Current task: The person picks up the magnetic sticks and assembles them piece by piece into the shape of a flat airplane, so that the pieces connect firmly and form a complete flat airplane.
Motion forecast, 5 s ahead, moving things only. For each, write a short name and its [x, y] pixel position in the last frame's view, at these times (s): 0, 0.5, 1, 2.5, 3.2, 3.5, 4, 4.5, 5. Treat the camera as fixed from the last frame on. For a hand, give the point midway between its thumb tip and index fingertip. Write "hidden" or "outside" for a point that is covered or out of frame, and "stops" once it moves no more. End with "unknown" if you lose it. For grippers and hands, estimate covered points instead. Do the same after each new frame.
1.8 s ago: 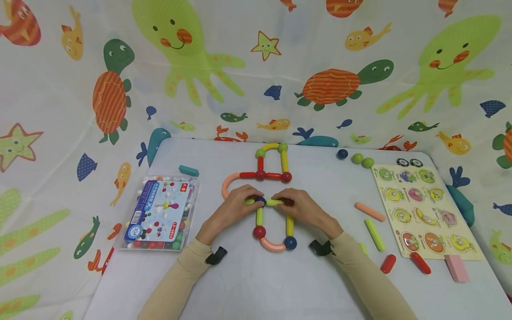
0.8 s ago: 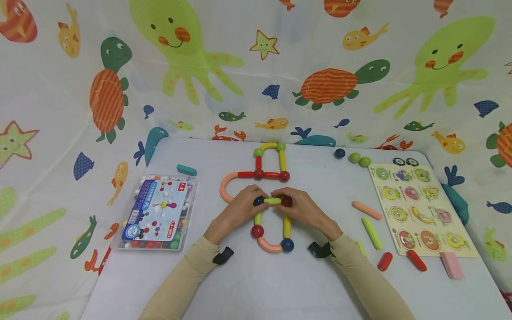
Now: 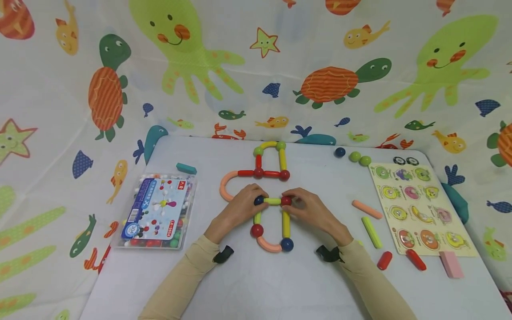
long straight pink magnetic stick: [367, 209] [367, 209] hidden [339, 184] [306, 184] [302, 183] stops
right hand: [278, 203] [283, 201] [331, 189] [335, 185] [301, 184] [297, 185] [297, 185] [336, 184] [370, 217]

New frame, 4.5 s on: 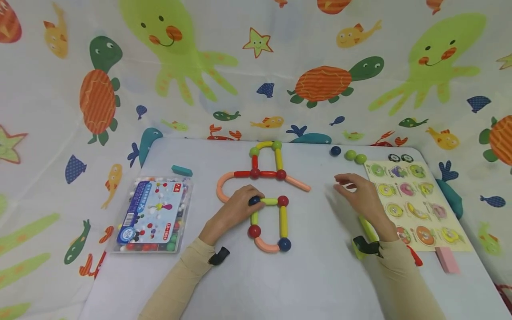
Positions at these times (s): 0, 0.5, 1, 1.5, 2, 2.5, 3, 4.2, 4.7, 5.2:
long lime-green magnetic stick: [368, 230] [368, 230] [368, 228] [339, 202] [304, 197] stops
right hand: [332, 183] [366, 215] [362, 228] [333, 203] [300, 198] [295, 199] [294, 200] [293, 200] [311, 180] [364, 147]

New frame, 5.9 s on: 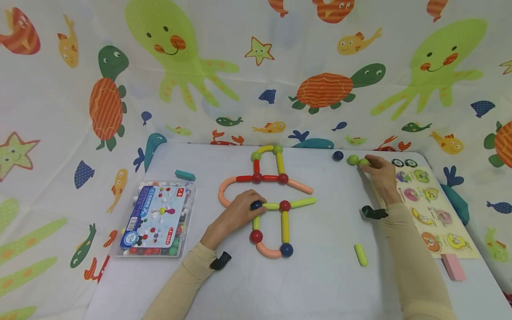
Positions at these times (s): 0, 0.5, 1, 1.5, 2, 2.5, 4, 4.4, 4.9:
green magnetic ball: [363, 164] [367, 163] [343, 168] [323, 186] [319, 193] stops
left hand: [262, 209] [262, 209] [262, 207] [285, 194] [301, 189] [300, 188] [300, 202] [298, 197] [281, 197]
right hand: [361, 159] [364, 159] [341, 165] [319, 185] [315, 192] [314, 192] [314, 193] [323, 186] [374, 195]

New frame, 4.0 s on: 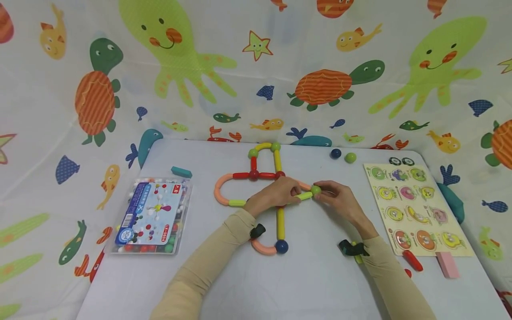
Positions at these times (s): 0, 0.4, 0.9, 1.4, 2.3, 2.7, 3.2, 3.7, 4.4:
short lime-green magnetic stick: [357, 253] [357, 253] [357, 253] [357, 251] [353, 205] [336, 185] [328, 188] stops
left hand: [297, 200] [295, 195] [278, 195] [273, 200] [271, 201] stops
right hand: [312, 191] [321, 184] [372, 194] [355, 245] [346, 206] [329, 186] [323, 189] [330, 181] [412, 225]

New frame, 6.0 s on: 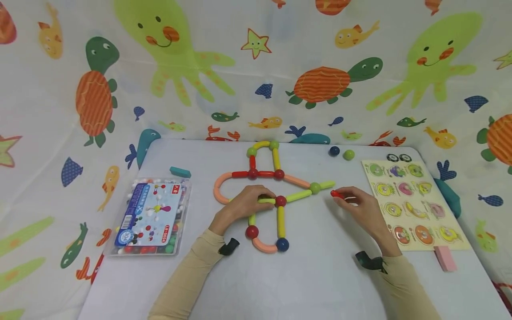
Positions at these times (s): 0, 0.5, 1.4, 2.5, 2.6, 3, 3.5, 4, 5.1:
short red magnetic stick: [340, 194] [331, 198] [324, 196] stops
green magnetic ball: [349, 155] [349, 155] [349, 155] [349, 155] [349, 155] [349, 155] [349, 156] [353, 159] [339, 184]
right hand: [333, 197] [324, 200] [317, 197] [328, 187] [338, 176] [358, 148] [345, 152] [350, 156] [336, 183]

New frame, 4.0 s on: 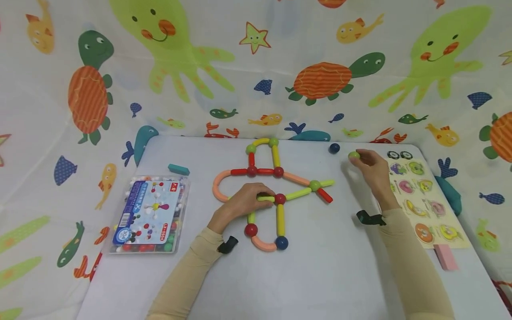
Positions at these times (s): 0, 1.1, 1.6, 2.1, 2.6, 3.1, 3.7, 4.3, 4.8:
green magnetic ball: [354, 157] [339, 182] stops
dark blue magnetic ball: [334, 148] [334, 148] [334, 148] [334, 148] [334, 148] [334, 148] [334, 148] [333, 150] [347, 145]
left hand: [270, 203] [269, 202] [282, 187] [323, 181] [324, 184] [325, 185] stops
right hand: [351, 153] [336, 181] [336, 181] [336, 182] [336, 181] [336, 182] [345, 142] [330, 148] [346, 143]

